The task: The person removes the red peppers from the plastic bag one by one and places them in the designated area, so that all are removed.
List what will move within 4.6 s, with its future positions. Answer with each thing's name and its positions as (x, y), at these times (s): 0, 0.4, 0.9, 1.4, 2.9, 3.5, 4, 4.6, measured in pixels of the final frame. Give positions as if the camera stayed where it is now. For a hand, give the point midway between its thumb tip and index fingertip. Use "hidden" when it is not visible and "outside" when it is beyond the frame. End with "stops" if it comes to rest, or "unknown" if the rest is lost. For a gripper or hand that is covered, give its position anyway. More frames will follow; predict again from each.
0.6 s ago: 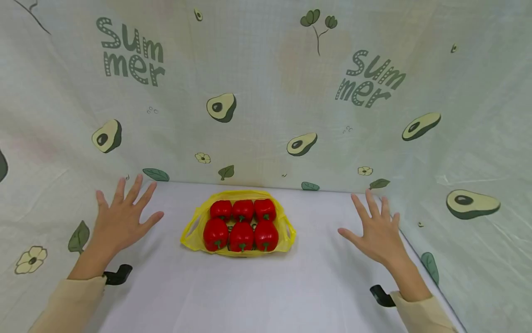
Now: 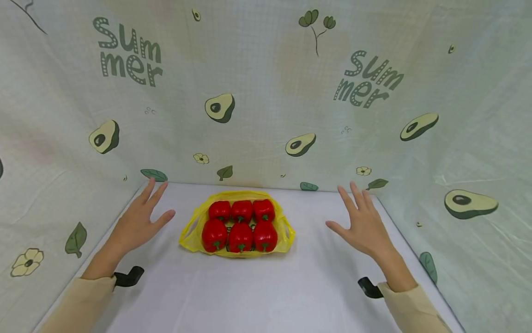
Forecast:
left hand: (167, 199) (177, 204) (185, 210) (193, 223) (200, 231) stops
right hand: (338, 207) (327, 204) (312, 202) (299, 204) (271, 222) (267, 229) (264, 230) (261, 239)

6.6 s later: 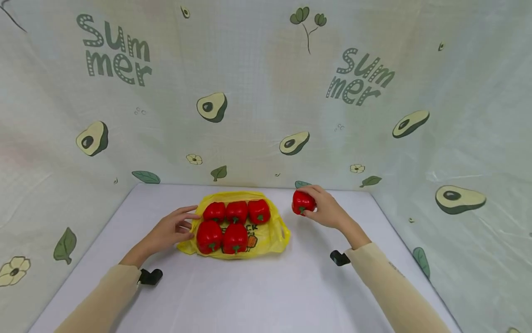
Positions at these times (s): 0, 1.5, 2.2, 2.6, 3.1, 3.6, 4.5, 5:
right hand: (303, 203) (303, 211) (305, 208) (296, 197) (273, 198) (259, 209) (257, 214) (254, 215)

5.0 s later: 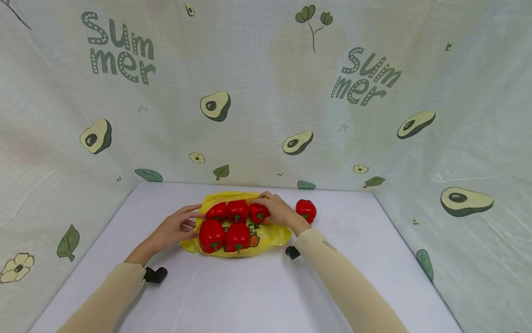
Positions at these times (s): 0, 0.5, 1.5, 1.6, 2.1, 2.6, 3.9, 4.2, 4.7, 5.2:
red bell pepper: (259, 214) (262, 213) (300, 191) (306, 191) (328, 198) (336, 207) (330, 218) stops
right hand: (256, 215) (259, 215) (301, 194) (307, 194) (330, 201) (338, 209) (332, 220) (332, 220) (323, 204) (287, 194)

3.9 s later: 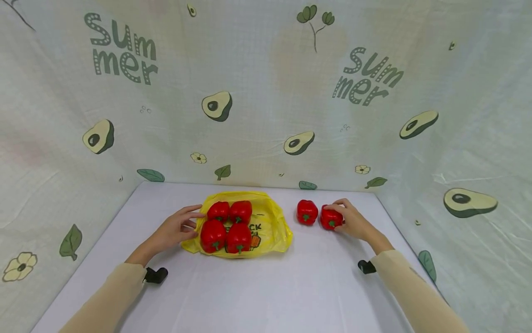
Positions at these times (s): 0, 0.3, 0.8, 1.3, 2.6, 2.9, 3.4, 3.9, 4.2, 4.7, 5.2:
red bell pepper: (241, 212) (241, 212) (241, 212) (241, 212) (241, 212) (240, 212) (241, 212) (244, 212) (250, 209) (276, 199) (314, 188)
right hand: (333, 220) (333, 220) (324, 205) (288, 194) (239, 211) (238, 212) (238, 214) (241, 214) (247, 209) (274, 199) (315, 188)

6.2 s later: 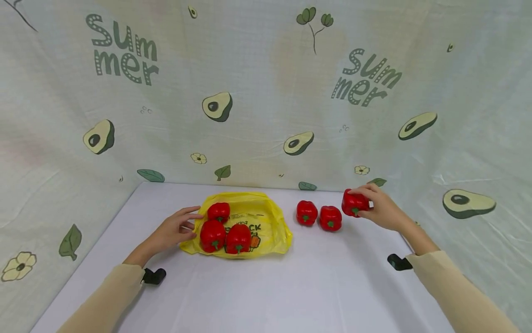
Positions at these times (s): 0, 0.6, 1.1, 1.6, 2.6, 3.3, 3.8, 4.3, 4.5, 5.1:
red bell pepper: (355, 203) (360, 213) (359, 218) (358, 222) stops
right hand: (357, 205) (363, 215) (362, 220) (360, 223) (360, 224) (337, 206) (296, 205) (261, 217) (249, 225) (235, 244)

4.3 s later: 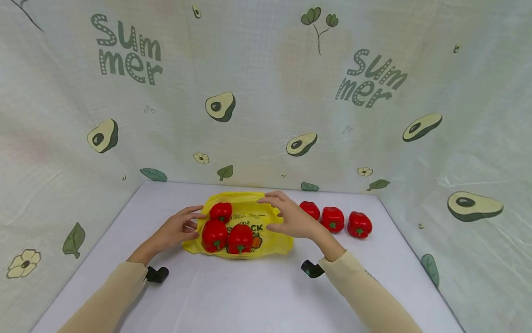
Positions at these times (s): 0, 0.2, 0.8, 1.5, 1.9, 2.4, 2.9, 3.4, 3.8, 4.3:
red bell pepper: (240, 239) (240, 239) (240, 241) (239, 241) (238, 242) (243, 237) (260, 223) (280, 219) (293, 221) (307, 224)
right hand: (263, 218) (251, 225) (237, 244) (235, 243) (235, 244) (240, 237) (257, 224) (279, 220) (293, 221) (307, 226)

